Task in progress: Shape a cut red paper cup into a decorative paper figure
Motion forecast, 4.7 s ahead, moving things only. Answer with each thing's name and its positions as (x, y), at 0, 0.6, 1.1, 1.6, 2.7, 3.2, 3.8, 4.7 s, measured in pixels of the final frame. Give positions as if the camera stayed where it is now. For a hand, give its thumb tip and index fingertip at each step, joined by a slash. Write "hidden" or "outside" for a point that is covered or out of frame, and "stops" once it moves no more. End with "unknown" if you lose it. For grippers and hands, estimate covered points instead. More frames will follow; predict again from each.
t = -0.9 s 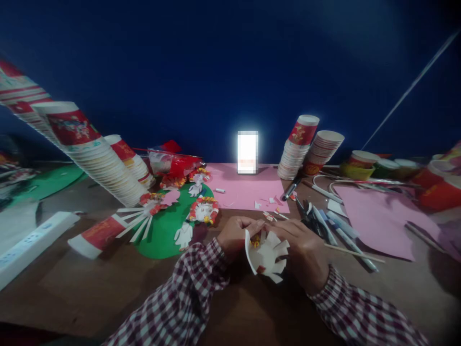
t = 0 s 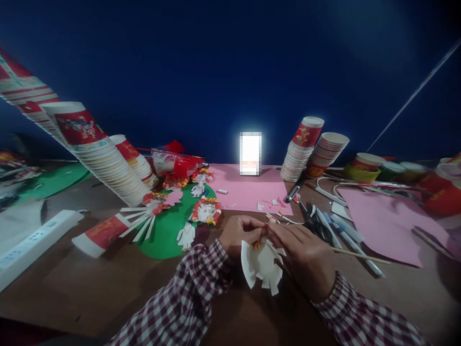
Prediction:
thin wooden stick: (336, 250) (330, 253) (330, 253) (331, 252) (330, 254) (329, 247) (329, 246) (323, 243)
left hand: (269, 230)/(267, 229) (268, 236)/(262, 223) (270, 240)/(264, 225) (267, 236)/(271, 226) (265, 232)/(268, 236) (266, 236)/(267, 235) (268, 236)/(269, 234) (264, 237)/(267, 228)

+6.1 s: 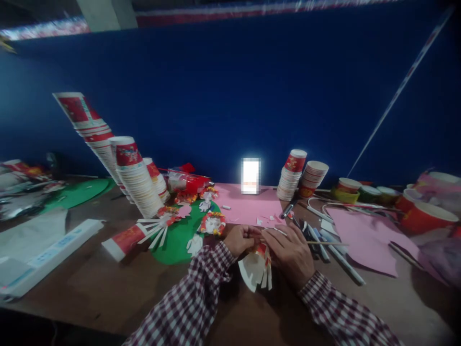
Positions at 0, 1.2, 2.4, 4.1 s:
red paper cup cut into strips: (256, 266) (256, 264) (253, 255) (259, 258)
thin wooden stick: (310, 242) (292, 225) (284, 228) (282, 236)
left hand: (263, 243)/(261, 235) (261, 242)/(254, 234) (262, 244)/(254, 233) (250, 243)/(248, 244)
right hand: (267, 245)/(263, 231) (297, 255)/(288, 245) outside unknown

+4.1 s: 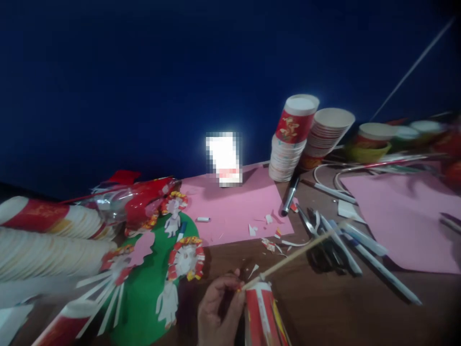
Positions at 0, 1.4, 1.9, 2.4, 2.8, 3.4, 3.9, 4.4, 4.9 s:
red paper cup cut into strips: (262, 315) (269, 336) (262, 326) (262, 315) outside (277, 309) (279, 298) (274, 300) (267, 317)
thin wooden stick: (290, 259) (292, 249) (299, 248) (296, 255) (323, 292) (306, 267) hidden hidden hidden
left hand: (244, 289)/(242, 286) (245, 293)/(242, 280) (253, 290)/(246, 276) (255, 289)/(246, 272) (262, 290)/(253, 270) (277, 289)/(264, 261) (278, 291)/(264, 255) (265, 279)/(259, 254) (262, 270)/(259, 254)

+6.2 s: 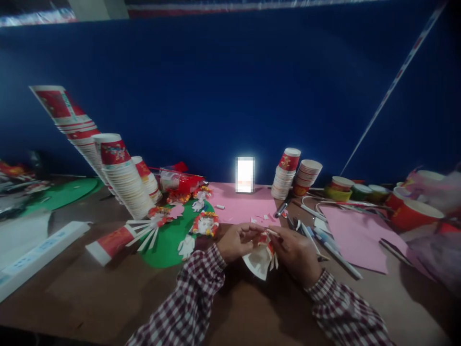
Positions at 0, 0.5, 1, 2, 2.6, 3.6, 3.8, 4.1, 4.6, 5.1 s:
red paper cup cut into strips: (261, 257) (258, 255) (261, 264) (252, 244) (260, 270) (258, 277) (257, 266) (250, 271) (263, 299) (271, 281)
thin wooden stick: (294, 246) (295, 247) (290, 250) (316, 254) (312, 255) (308, 254) (312, 259) (316, 256) (315, 243) (315, 244)
left hand: (264, 247)/(267, 232) (259, 235)/(261, 233) (260, 235)/(263, 237) (253, 230)/(252, 233) (253, 234)/(254, 233) (252, 243)/(250, 236) (249, 228)/(250, 226) (245, 222)/(249, 222) (260, 240)/(266, 237) (263, 242)/(268, 237)
right hand: (274, 238)/(270, 228) (271, 243)/(270, 228) (269, 251)/(260, 245) (273, 263)/(276, 225) (271, 257)/(259, 239) (268, 262)/(257, 245) (268, 258)/(259, 240) (267, 272)/(260, 240) (277, 229)/(269, 220) (272, 240)/(266, 236)

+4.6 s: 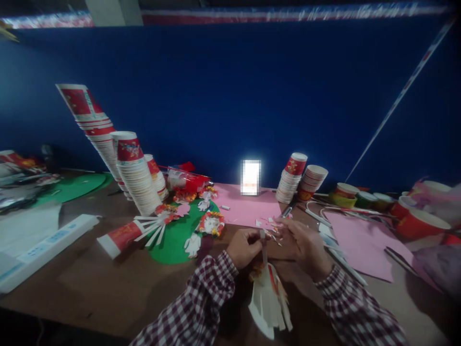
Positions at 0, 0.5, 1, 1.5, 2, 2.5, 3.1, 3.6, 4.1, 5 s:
red paper cup cut into strips: (269, 298) (277, 281) (271, 289) (270, 286) (271, 287) (272, 293) (257, 295) (265, 298) (259, 301) (264, 299)
left hand: (267, 240)/(272, 238) (270, 242)/(274, 238) (270, 242)/(270, 243) (268, 239)/(270, 243) (268, 239)/(270, 243) (268, 239)/(271, 242) (269, 241)/(274, 244) (268, 239)/(270, 247) (266, 237)/(265, 249) (267, 239)/(269, 245)
right hand: (284, 231)/(277, 222) (278, 242)/(272, 237) (279, 243)/(272, 238) (279, 242)/(272, 239) (277, 243)/(269, 234) (276, 242)/(267, 235) (276, 243)/(267, 236) (276, 243)/(268, 239) stops

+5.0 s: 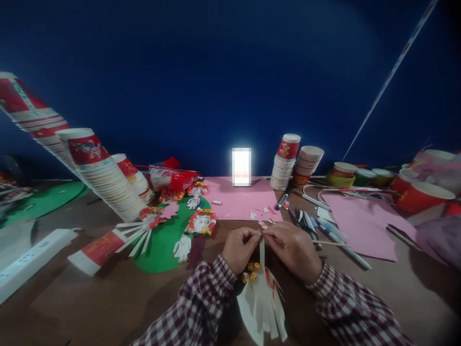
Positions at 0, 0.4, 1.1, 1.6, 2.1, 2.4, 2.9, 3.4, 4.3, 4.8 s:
red paper cup cut into strips: (261, 302) (259, 301) (257, 304) (259, 305) (255, 296) (256, 295) (263, 296) (256, 288) (260, 294) (266, 288)
thin wooden stick: (316, 242) (314, 242) (311, 241) (311, 241) (312, 243) (311, 242) (310, 244) (311, 251) (311, 247) (310, 247)
left hand: (261, 234)/(264, 240) (263, 237)/(264, 241) (259, 244)/(259, 247) (259, 234)/(258, 245) (258, 233)/(260, 240) (257, 233)/(260, 240) (258, 235)/(258, 237) (260, 238)/(253, 227) (258, 235)/(255, 229) (261, 240)/(255, 230)

